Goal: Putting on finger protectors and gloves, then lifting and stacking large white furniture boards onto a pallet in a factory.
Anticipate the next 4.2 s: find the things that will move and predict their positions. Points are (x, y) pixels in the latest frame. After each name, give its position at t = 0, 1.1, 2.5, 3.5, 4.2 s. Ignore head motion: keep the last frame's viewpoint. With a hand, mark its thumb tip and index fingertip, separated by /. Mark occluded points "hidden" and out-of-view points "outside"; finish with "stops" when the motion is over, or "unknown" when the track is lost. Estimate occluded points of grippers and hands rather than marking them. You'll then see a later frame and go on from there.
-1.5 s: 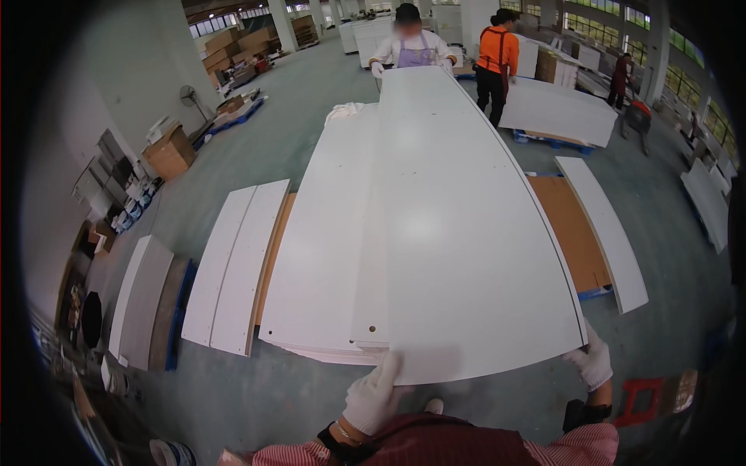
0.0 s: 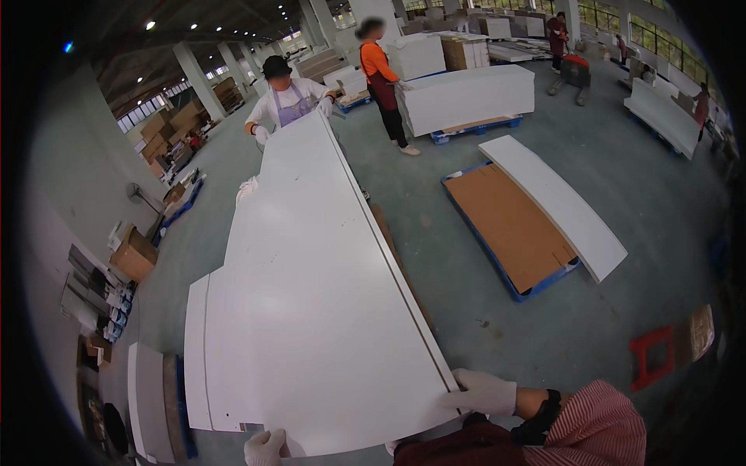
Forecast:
large white grooved board: (324, 262) (348, 251) (425, 210) (513, 171) (543, 184)
left hand: (281, 432)/(284, 442) (279, 419)/(296, 420) (356, 431)/(325, 391) (454, 307)/(455, 316) (544, 284)/(549, 300)
right hand: (440, 400)/(447, 386) (475, 358)/(475, 359) (548, 285)/(540, 308) (591, 240)/(585, 256) (611, 261)/(606, 270)

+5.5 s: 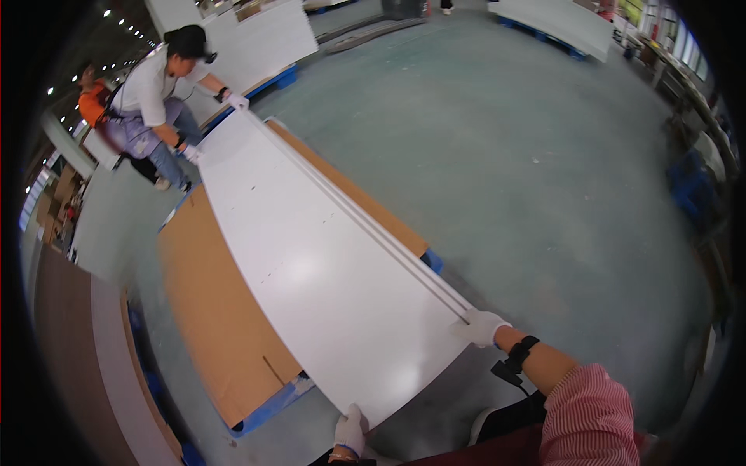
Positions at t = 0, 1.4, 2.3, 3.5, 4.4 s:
large white grooved board: (315, 256) (322, 262) (311, 270) (322, 259) (222, 215)
left hand: (351, 406)/(358, 413) (352, 392)/(357, 402) (349, 389)/(352, 391) (367, 393)/(374, 400) unknown
right hand: (452, 331)/(463, 327) (462, 306)/(461, 308) (463, 334)/(441, 328) (482, 303)/(478, 302) outside

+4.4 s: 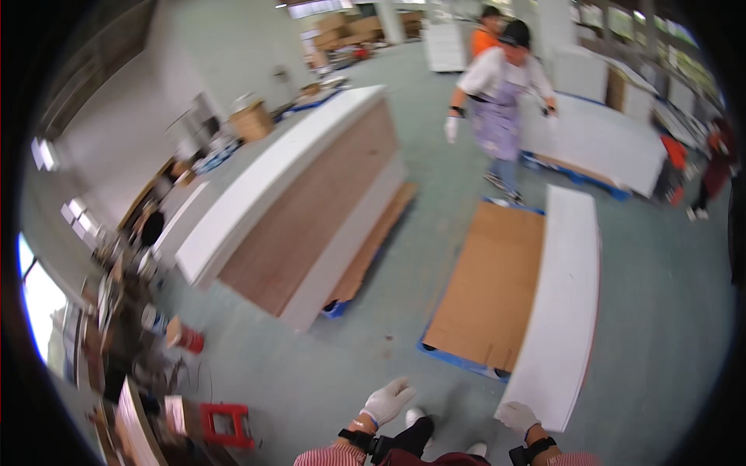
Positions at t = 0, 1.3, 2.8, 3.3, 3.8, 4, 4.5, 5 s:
large white grooved board: (274, 163) (235, 213) (235, 196) (246, 204) (312, 220) (364, 238) (496, 278) (565, 323)
left hand: (410, 392)/(401, 382) (180, 271)/(179, 270) (189, 239)/(199, 244) (188, 244)/(197, 247) (220, 269)/(230, 271) (263, 294)/(270, 303) (366, 369)/(351, 381) (470, 398)/(460, 411)
right hand: (500, 408)/(497, 415) (229, 280)/(235, 288) (214, 278)/(221, 286) (232, 291)/(239, 304) (302, 333)/(318, 345) (362, 354)/(377, 367) (480, 420)/(483, 425) (539, 423)/(539, 425)

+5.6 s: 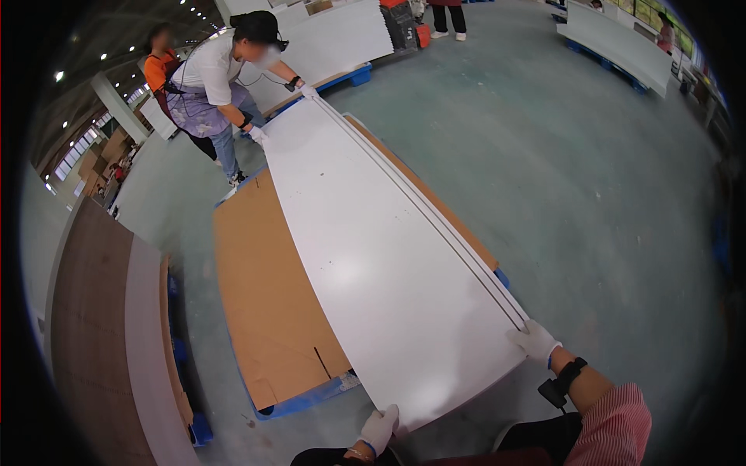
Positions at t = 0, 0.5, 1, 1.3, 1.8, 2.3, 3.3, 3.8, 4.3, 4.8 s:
large white grooved board: (373, 250) (383, 271) (387, 281) (384, 276) (381, 278) (389, 272) (364, 205) stops
large white grooved board: (58, 324) (58, 324) (58, 324) (58, 324) (58, 324) (58, 324) (58, 324) (58, 324) (58, 324) (86, 371)
left hand: (394, 409)/(392, 420) (385, 405)/(386, 409) (389, 404)/(394, 406) (395, 401)/(395, 408) (387, 409)/(369, 416) (401, 404)/(404, 409) (404, 424)/(387, 409) (141, 443)/(149, 426) unknown
right hand: (508, 337)/(518, 333) (522, 331)/(532, 334) (535, 326)/(529, 336) (536, 328)/(529, 336) (533, 332)/(525, 334) (537, 334)/(534, 338) (591, 410)/(594, 389) unknown

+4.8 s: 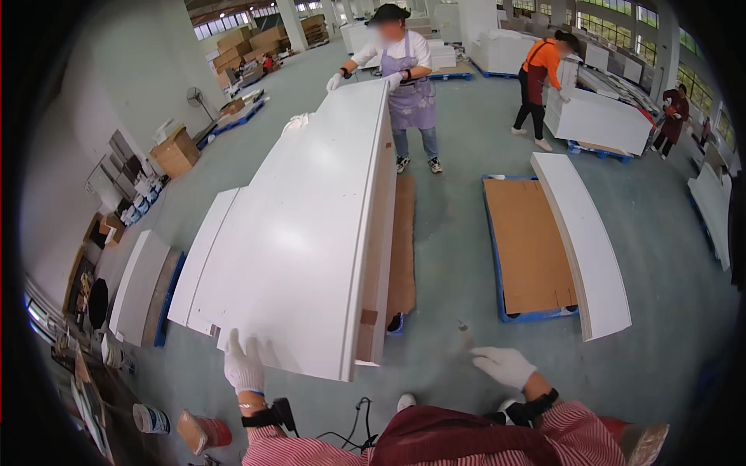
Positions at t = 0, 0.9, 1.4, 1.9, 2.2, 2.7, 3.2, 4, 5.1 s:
large white grooved board: (321, 216) (336, 213) (352, 209) (349, 218) (344, 216) (355, 218) (431, 206) (538, 231) (566, 276)
left hand: (252, 343)/(235, 335) (237, 322)/(250, 331) (227, 311)/(240, 323) (216, 302)/(233, 317) (215, 299)/(230, 316) (229, 307)/(243, 324) (352, 312)/(355, 326) (545, 313)/(524, 329) (578, 327)/(571, 335)
right hand: (478, 362)/(476, 353) (342, 354)/(348, 358) (345, 356)/(354, 361) (330, 351)/(337, 358) (330, 344)/(354, 359) (370, 350)/(376, 367) (520, 329)/(513, 348) (622, 307)/(616, 316) (621, 322)/(619, 327)

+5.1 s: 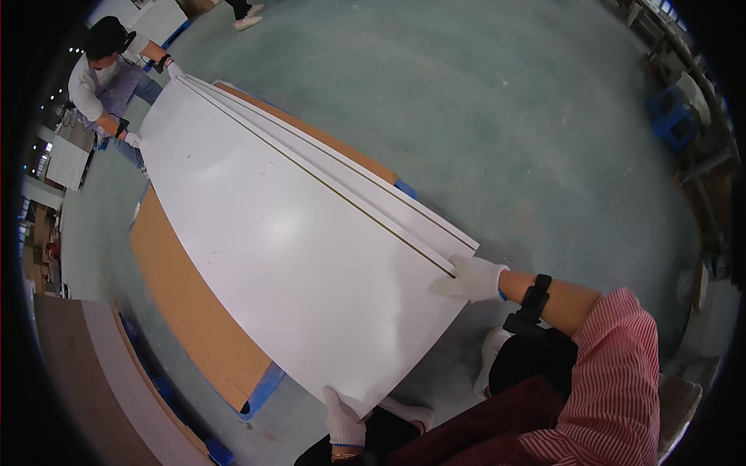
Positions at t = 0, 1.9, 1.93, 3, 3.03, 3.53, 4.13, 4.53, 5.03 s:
large white grooved board: (286, 239) (298, 236) (300, 235) (322, 239) (318, 242) (316, 251) (256, 210) (165, 195) (165, 195)
left hand: (324, 387)/(341, 381) (355, 387)/(339, 369) (357, 386)/(340, 368) (369, 391)/(353, 382) (368, 392)/(351, 381) (341, 376)/(343, 367) (366, 362)/(364, 360) (383, 387)/(380, 375) outside
right hand: (433, 290)/(448, 271) (466, 256)/(447, 237) (467, 254)/(448, 237) (471, 253)/(452, 225) (472, 254)/(452, 226) (472, 220)/(462, 220) (470, 229)/(469, 222) (481, 320)/(476, 287) outside

